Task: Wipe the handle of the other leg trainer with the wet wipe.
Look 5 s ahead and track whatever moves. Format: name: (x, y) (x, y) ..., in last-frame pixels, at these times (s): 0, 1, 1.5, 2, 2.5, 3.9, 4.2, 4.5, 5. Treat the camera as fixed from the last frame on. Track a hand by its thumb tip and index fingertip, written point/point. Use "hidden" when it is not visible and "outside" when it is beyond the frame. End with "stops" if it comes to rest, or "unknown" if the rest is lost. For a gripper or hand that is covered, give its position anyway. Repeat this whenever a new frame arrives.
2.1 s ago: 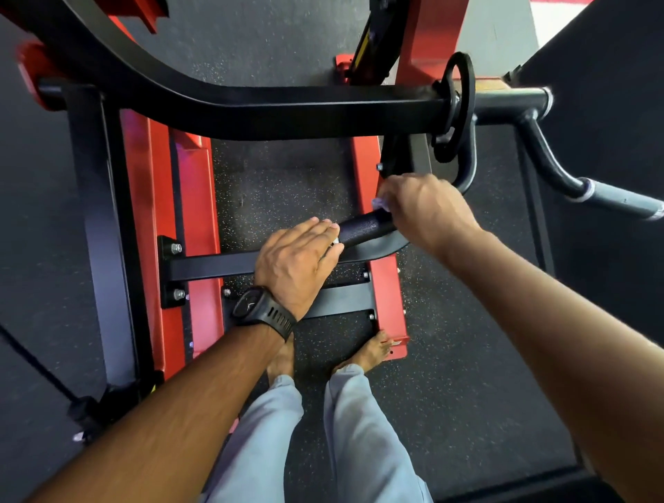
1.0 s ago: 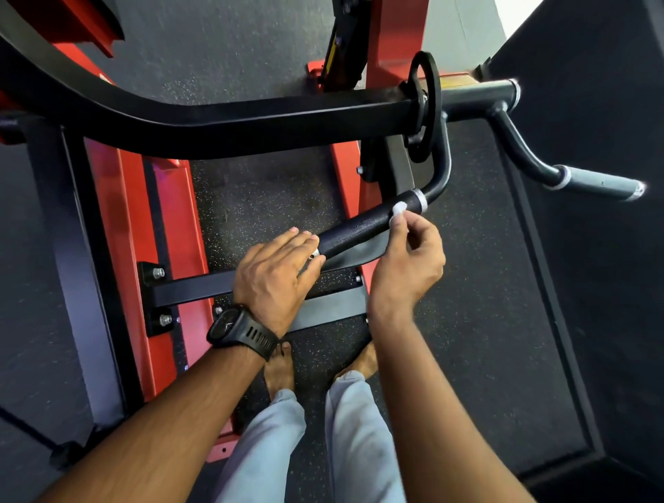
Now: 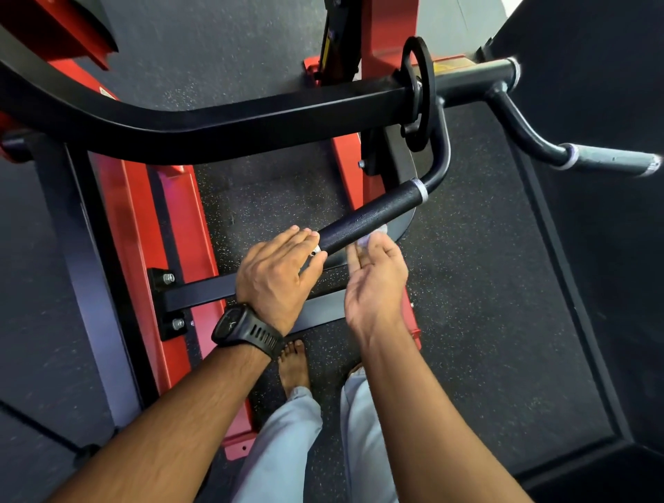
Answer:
white wet wipe: (372, 234) (406, 192) (590, 156) (623, 147) (621, 144) (610, 164) (618, 161) (622, 149) (588, 142)
left hand: (316, 248)/(310, 235) (328, 247)/(323, 234) (550, 169)/(540, 153) (574, 153)/(558, 144) (571, 154)/(560, 148) (562, 158)/(561, 146) stops
right hand: (356, 245)/(358, 241) (420, 206)/(412, 199) (594, 167)/(592, 160) (613, 156)/(608, 148) (617, 154)/(612, 142) (610, 166)/(603, 171) (606, 162)/(600, 170) (611, 157)/(607, 159) (591, 135)/(581, 145)

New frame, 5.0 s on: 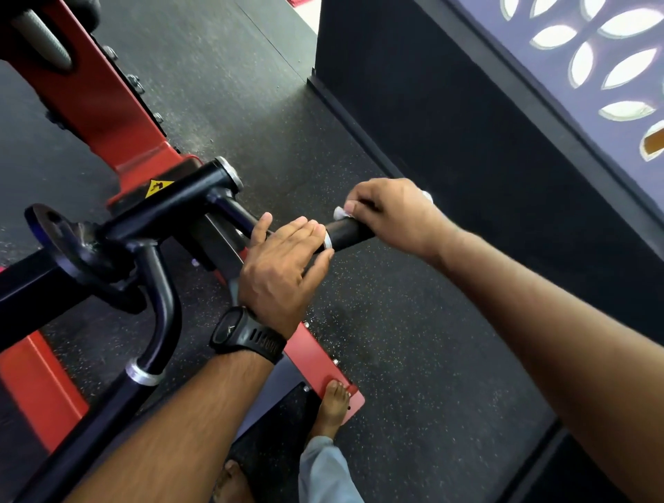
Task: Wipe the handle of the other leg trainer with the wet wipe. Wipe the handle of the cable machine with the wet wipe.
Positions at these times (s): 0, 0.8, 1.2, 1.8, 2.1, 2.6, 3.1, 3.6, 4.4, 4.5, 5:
white wet wipe: (342, 213) (369, 205) (414, 215) (384, 226) (380, 229) (375, 232) (345, 219) (339, 216) outside hidden hidden
left hand: (321, 242)/(318, 229) (321, 244)/(317, 229) (322, 243)/(316, 229) (321, 245)/(317, 229) (322, 245)/(318, 230) (321, 244)/(317, 229) (321, 243)/(318, 231) (321, 245)/(317, 233) outside unknown
right hand: (338, 206)/(339, 215) (381, 198)/(376, 204) (408, 224)/(407, 219) (386, 231)/(388, 224) (369, 240)/(368, 231) (360, 234)/(363, 234) (363, 228)/(361, 220) (363, 213)/(357, 209) outside unknown

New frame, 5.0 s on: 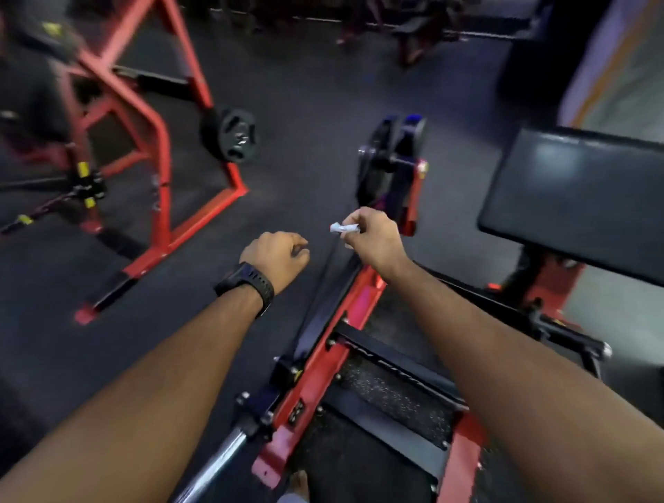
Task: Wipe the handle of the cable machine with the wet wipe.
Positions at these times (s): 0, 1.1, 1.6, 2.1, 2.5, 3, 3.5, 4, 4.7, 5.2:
white wet wipe: (344, 228) (94, 242) (128, 213) (166, 160) (228, 86) (290, 52) (344, 18) (357, 5) outside outside
left hand: (294, 251)/(297, 243) (44, 245)/(62, 238) (99, 212)/(112, 211) (132, 155)/(142, 156) (200, 86)/(210, 89) (263, 39)/(268, 41) (324, 11)/(326, 13) (339, 0)/(340, 2) outside outside
right hand: (333, 235)/(333, 233) (106, 240)/(95, 240) (132, 212)/(130, 213) (171, 159)/(168, 158) (230, 83)/(231, 87) (294, 45)/(292, 46) (345, 14)/(344, 18) outside/(358, 1) outside outside

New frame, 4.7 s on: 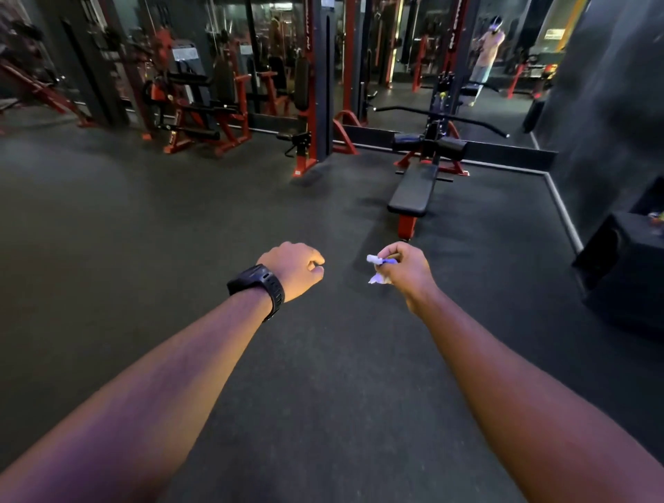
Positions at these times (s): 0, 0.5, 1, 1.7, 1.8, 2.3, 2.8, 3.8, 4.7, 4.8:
white wet wipe: (380, 268) (356, 168) (366, 127) (371, 101) (373, 97) (379, 97) (379, 104) stops
left hand: (318, 264)/(324, 260) (317, 160)/(321, 161) (343, 124)/(344, 126) (355, 98)/(356, 99) (358, 96)/(359, 97) (368, 94)/(369, 95) (374, 106)/(375, 105) (374, 114)/(376, 112) stops
right hand: (387, 273)/(381, 263) (356, 164)/(354, 161) (366, 129)/(367, 125) (371, 100)/(372, 99) (374, 99)/(374, 96) (380, 96)/(379, 96) (380, 105)/(381, 104) (380, 107)/(380, 110) stops

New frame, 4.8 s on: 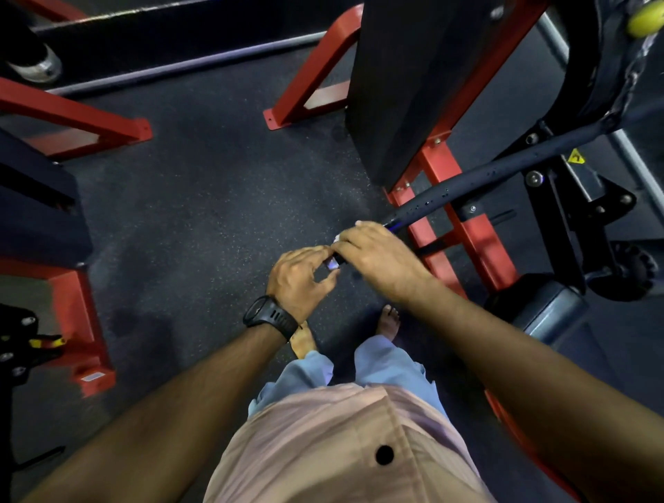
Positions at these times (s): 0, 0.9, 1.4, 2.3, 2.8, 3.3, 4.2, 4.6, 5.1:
white wet wipe: (338, 239) (361, 259) (363, 254) (389, 228) (398, 210) (382, 207) (369, 223) (376, 216) (411, 230)
left hand: (332, 271)/(330, 255) (336, 269)/(330, 251) (332, 276)/(331, 254) (338, 263)/(332, 241) (348, 266)/(344, 241) (350, 262)/(345, 240) (356, 262)/(346, 246) (356, 262)/(350, 239) (357, 259)/(354, 240)
right hand: (350, 257)/(341, 249) (356, 262)/(361, 254) (362, 248)/(364, 249) (389, 230)/(394, 229) (401, 214)/(396, 214) (394, 224)/(387, 220) (364, 225)/(364, 230) (391, 212)/(386, 213) (398, 237)/(401, 237)

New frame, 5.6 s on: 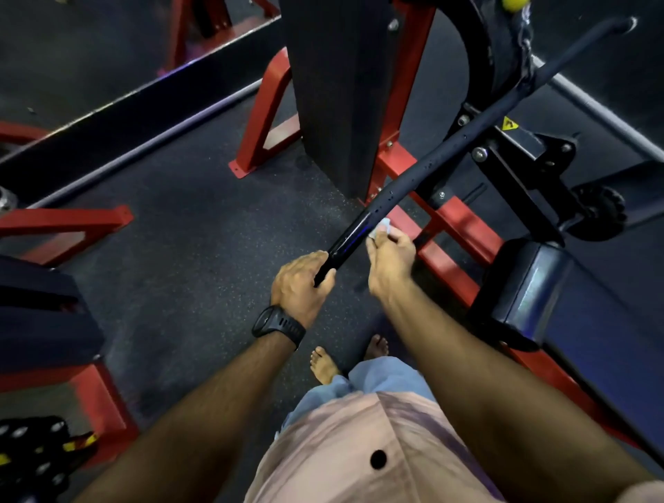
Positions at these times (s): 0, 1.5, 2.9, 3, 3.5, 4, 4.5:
white wet wipe: (381, 227) (398, 199) (398, 192) (394, 211) (405, 220) (411, 198) (400, 178)
left hand: (328, 275)/(322, 257) (339, 247)/(339, 226) (370, 252)/(364, 229) (369, 254)/(365, 231) (371, 252)/(367, 230) (366, 241)/(359, 218) (366, 238)/(358, 210)
right hand: (373, 231)/(373, 234) (392, 206)/(388, 209) (402, 208)/(395, 204) (400, 216)/(396, 208) (396, 228)/(400, 220) (406, 204)/(407, 202) (407, 184)/(398, 181)

